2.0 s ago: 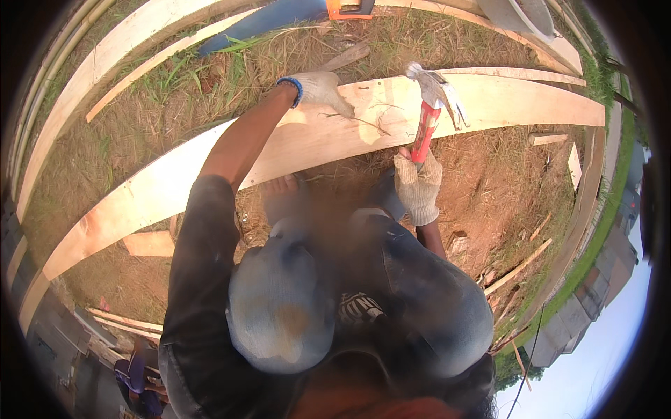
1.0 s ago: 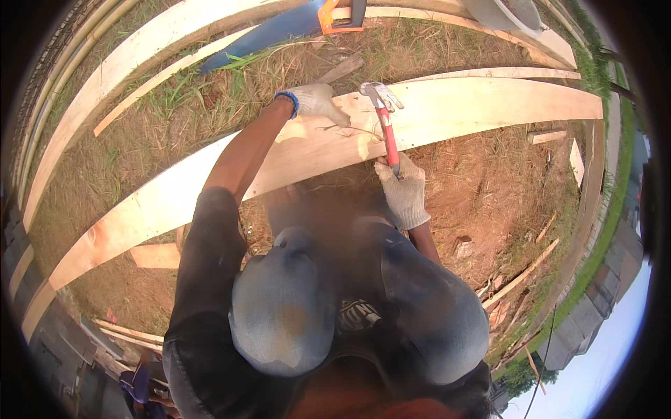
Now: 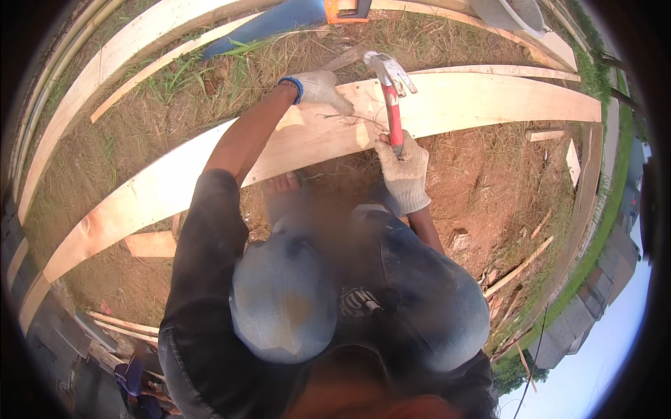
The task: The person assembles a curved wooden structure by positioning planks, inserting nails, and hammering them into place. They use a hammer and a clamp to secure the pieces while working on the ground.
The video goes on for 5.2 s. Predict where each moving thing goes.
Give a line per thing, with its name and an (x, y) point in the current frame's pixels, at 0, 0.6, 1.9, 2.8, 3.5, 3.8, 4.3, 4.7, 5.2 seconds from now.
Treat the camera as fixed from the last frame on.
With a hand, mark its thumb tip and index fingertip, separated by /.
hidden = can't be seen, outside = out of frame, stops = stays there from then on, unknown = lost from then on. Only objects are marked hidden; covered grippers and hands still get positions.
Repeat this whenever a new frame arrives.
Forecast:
red-handled claw hammer: (392, 105) (384, 113) (402, 122) (429, 128) (441, 194) (482, 222) (481, 233) (557, 118) (558, 84)
long wide plywood plank: (330, 128) (328, 134) (346, 130) (352, 127) (356, 121) (342, 116) (341, 131) (342, 124) (350, 139)
left hand: (347, 121)/(337, 110) (345, 108)/(334, 101) (372, 102)/(367, 90) (379, 98)/(364, 88) (377, 88)/(366, 72) (371, 80)/(357, 53) (358, 103)/(348, 94) (342, 98)/(332, 86) (328, 104)/(325, 103)
right hand: (376, 145)/(386, 139) (377, 153)/(382, 146) (392, 154)/(393, 158) (419, 156)/(411, 167) (420, 211)/(414, 216) (458, 234)/(453, 240) (471, 241)/(466, 247) (561, 133)/(561, 139) (569, 100)/(567, 99)

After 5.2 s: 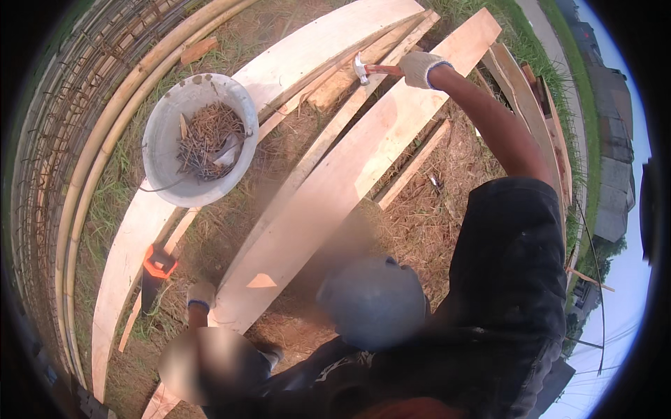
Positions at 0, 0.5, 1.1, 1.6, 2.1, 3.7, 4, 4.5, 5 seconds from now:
red-handled claw hammer: (383, 69) (370, 66) (365, 69) (373, 73) (352, 82) hidden (437, 275) stops
long wide plywood plank: (239, 304) (241, 305) (235, 306) (236, 302) (238, 303) (247, 290) (243, 304) (241, 291) (233, 303)
long thin wooden batten: (331, 133) (335, 127) (326, 130) (323, 141) (303, 163) (327, 120) (311, 127) (320, 118) (312, 132)
left hand: (209, 298)/(209, 294) (225, 313)/(213, 298) (222, 314)/(209, 301) (234, 304)/(213, 278) (234, 309)/(216, 279) (272, 214)/(263, 201) (270, 215)/(259, 205) (309, 185)/(281, 166) (319, 173)/(290, 156)
right hand: (410, 76)/(411, 73) (397, 75)/(399, 74) (377, 75)/(379, 67) (398, 76)/(394, 71) (388, 69)/(387, 67) (396, 185)/(392, 181) (361, 153)/(362, 158) (356, 157)/(360, 163) (356, 158)/(357, 158)

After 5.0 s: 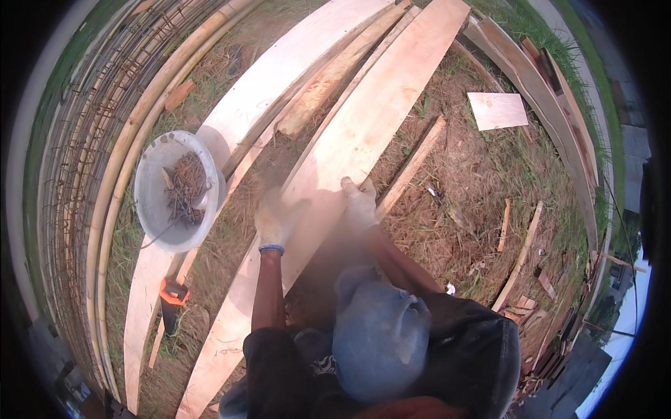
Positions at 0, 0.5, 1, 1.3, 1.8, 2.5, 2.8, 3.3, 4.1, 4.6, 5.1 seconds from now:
long wide plywood plank: (233, 330) (230, 332) (226, 331) (238, 329) (232, 332) (235, 331) (234, 329) (240, 311) (245, 294) (242, 319) (238, 327)
long thin wooden batten: (304, 156) (303, 167) hidden hidden hidden hidden hidden hidden (301, 174) (306, 162) (270, 220)
left hand: (305, 203)/(276, 188) (306, 198)/(286, 198) (325, 173)/(306, 167) (313, 159)/(310, 166) (313, 158)/(307, 157) (321, 150)/(314, 150) (321, 155)/(316, 157) (330, 144)/(317, 146) (338, 125)/(335, 132) (303, 170)/(305, 176) (259, 235)/(260, 243)
right hand: (343, 180)/(347, 178) (347, 179)/(352, 181) (347, 170)/(348, 174) (343, 164)/(349, 165) (328, 174)/(330, 176) (343, 169)/(341, 171) (344, 174)/(347, 173) (345, 177)/(347, 171) (372, 130)/(377, 130) (377, 116)/(378, 125) (372, 119)/(385, 118)

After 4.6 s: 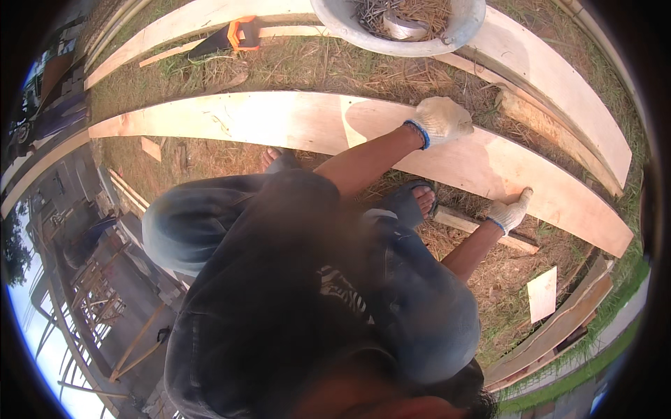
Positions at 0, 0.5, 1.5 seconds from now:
long wide plywood plank: (267, 117) (253, 116) (245, 118)
long thin wooden batten: (477, 129) (403, 105) (367, 105)
left hand: (470, 129)/(460, 128) (380, 98)/(369, 101) (351, 110)/(343, 105)
right hand: (533, 193)/(521, 190) (531, 191)/(531, 199) (389, 112)/(399, 112)

